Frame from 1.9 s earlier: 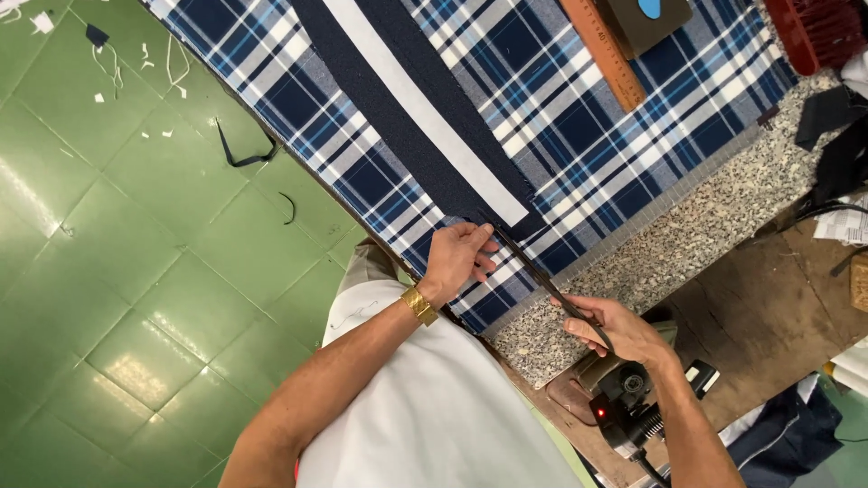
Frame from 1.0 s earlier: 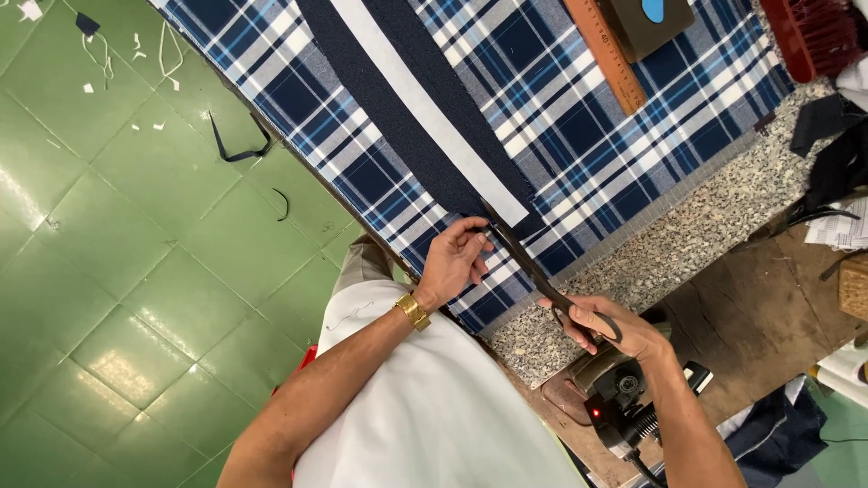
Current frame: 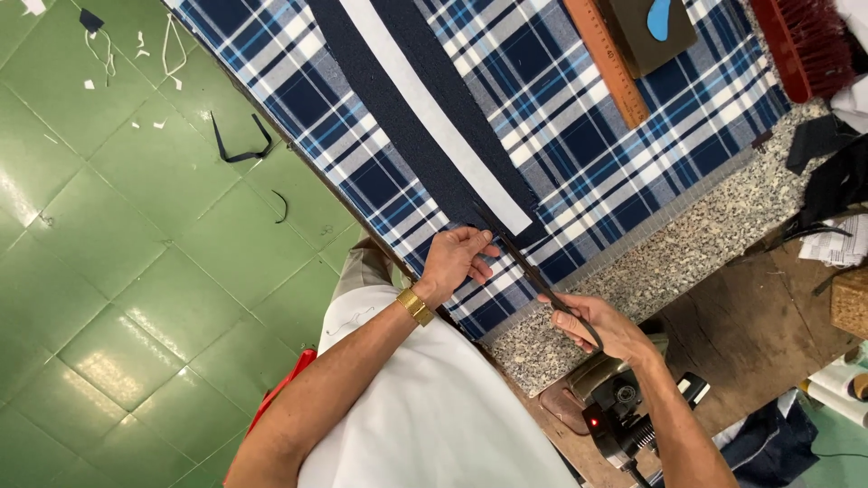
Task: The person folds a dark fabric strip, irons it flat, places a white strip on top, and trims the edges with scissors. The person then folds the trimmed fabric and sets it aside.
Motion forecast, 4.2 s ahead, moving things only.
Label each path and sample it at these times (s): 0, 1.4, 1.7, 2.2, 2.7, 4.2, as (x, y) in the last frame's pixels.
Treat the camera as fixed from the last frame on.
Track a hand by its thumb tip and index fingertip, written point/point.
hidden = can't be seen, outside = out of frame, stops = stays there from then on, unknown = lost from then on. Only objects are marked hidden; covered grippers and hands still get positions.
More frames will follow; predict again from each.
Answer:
large dark tailor's scissors: (534, 277) (521, 260) (516, 254) (510, 246) (495, 231) (468, 198)
left hand: (490, 234)/(492, 243) (488, 236)/(491, 244) (487, 236)/(490, 244) (482, 239)/(484, 247) (477, 240)/(477, 244) (469, 244)/(471, 250)
right hand: (553, 317)/(549, 300) (535, 301)/(535, 286) (527, 289)/(527, 277) (521, 287)/(520, 272) (502, 263)/(503, 257) (472, 226)/(470, 234)

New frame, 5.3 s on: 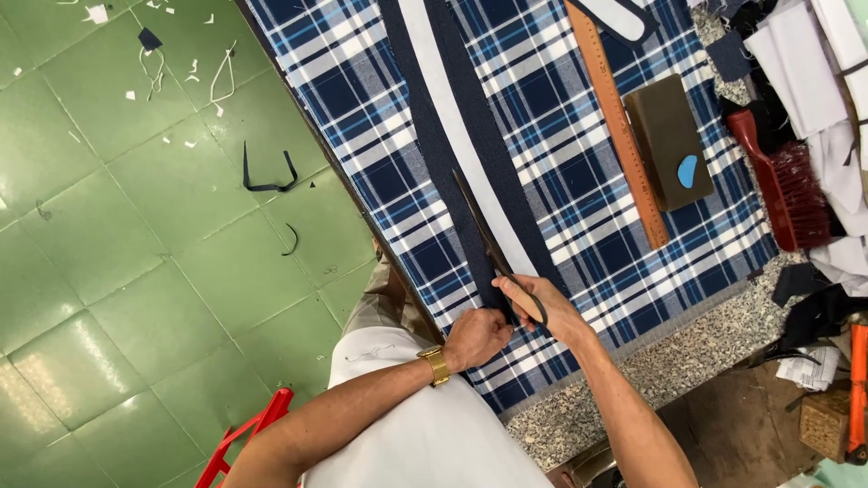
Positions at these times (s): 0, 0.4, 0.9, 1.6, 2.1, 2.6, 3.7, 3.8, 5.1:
large dark tailor's scissors: (498, 258) (495, 253) (487, 234) (481, 225) (470, 204) (465, 194) (451, 169) (447, 160) (430, 126)
right hand: (500, 280)/(494, 287) (497, 280)/(494, 291) (487, 254)/(483, 272) (478, 246)/(476, 263) (475, 218)/(461, 241) (468, 208)/(457, 233) (451, 183)/(443, 209) (450, 175)/(440, 204) (431, 139)/(426, 172)

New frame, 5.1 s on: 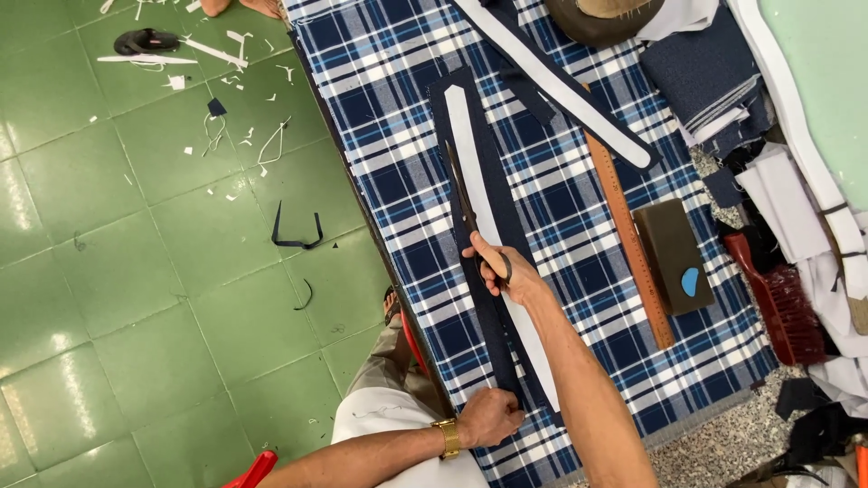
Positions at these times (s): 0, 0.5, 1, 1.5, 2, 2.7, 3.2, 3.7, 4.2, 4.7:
large dark tailor's scissors: (471, 221) (467, 211) (461, 196) (454, 174) (451, 156) (448, 139) (446, 154) (600, 344) (601, 448) outside
narrow navy fabric offcut: (471, 267) (471, 269) (470, 270) (472, 271) (471, 273) (473, 276) (470, 270) (260, 215) (285, 248) (285, 248)
left hand: (522, 411)/(512, 422) (522, 411)/(511, 423) (520, 413)/(511, 426) (520, 412)/(511, 427) (522, 411)/(513, 427) (518, 415)/(512, 427) (517, 410)/(513, 419) (220, 325)/(218, 329) (452, 308)/(447, 276) (522, 386)/(528, 353)
right hand: (471, 233)/(461, 257) (466, 224)/(456, 246) (458, 210)/(451, 229) (454, 184)/(444, 211) (454, 162)/(442, 197) (451, 145)/(436, 182) (446, 165)/(443, 191) (598, 372)/(577, 364) (588, 486)/(582, 462) outside

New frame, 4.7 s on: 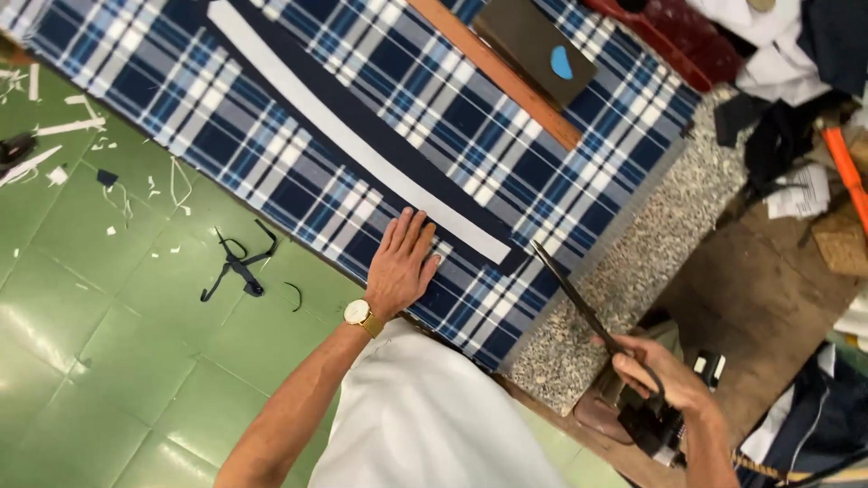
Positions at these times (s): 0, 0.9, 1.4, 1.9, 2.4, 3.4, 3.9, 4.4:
large dark tailor's scissors: (593, 323) (577, 284) (569, 276) stops
right hand: (614, 358)/(592, 339) (591, 321)/(598, 297) (591, 318)/(595, 297) (590, 314)/(592, 295) (588, 313)/(591, 296) (585, 311)/(589, 294) (588, 313)/(590, 295) (579, 309)/(584, 295)

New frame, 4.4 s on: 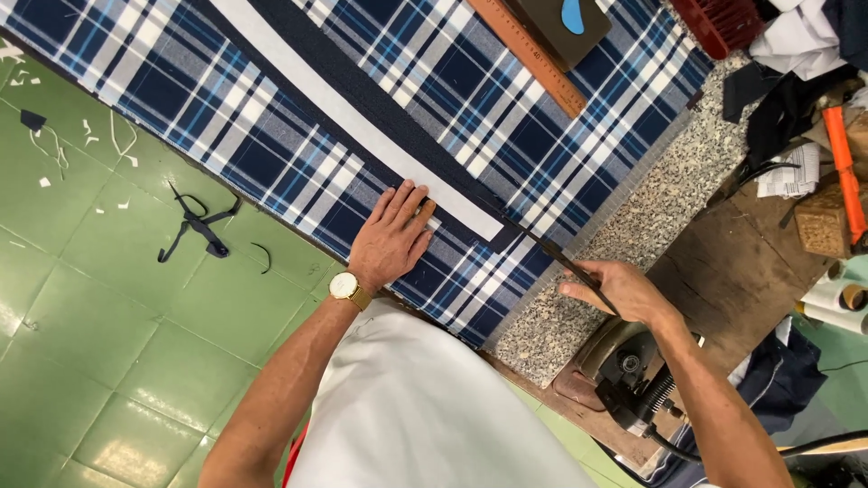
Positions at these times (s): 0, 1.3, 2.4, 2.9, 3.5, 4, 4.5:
large dark tailor's scissors: (556, 253) (535, 240) (513, 229) (508, 225) (485, 208) (472, 197) (468, 192)
right hand: (567, 291)/(571, 275) (547, 279)/(550, 267) (522, 262)/(528, 255) (511, 257)/(518, 248) (486, 250)/(500, 236) (476, 238)/(491, 230) (472, 230)/(485, 226)

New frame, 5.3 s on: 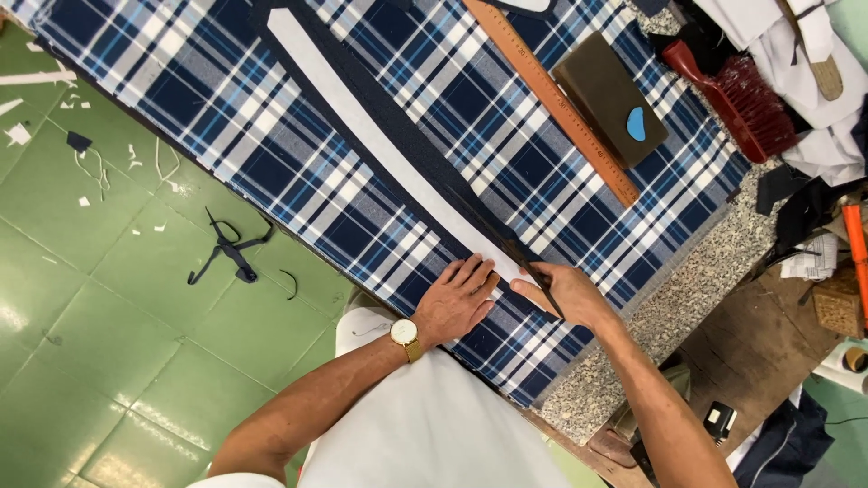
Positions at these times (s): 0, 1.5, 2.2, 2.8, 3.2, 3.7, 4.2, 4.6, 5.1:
large dark tailor's scissors: (510, 249) (478, 221) (463, 211) (454, 201) (446, 193) (432, 178) (419, 165) (413, 161) (396, 143)
left hand: (496, 302)/(497, 278) (374, 185)/(372, 153) (361, 172)/(360, 138) (345, 158)/(345, 123) stops
right hand: (513, 287)/(526, 280) (473, 254)/(490, 250) (457, 243)/(477, 239) (443, 232)/(463, 233) (442, 226)/(457, 229) (427, 206)/(446, 211) (411, 195)/(436, 199) (409, 189)/(428, 200) (390, 174)/(412, 188)

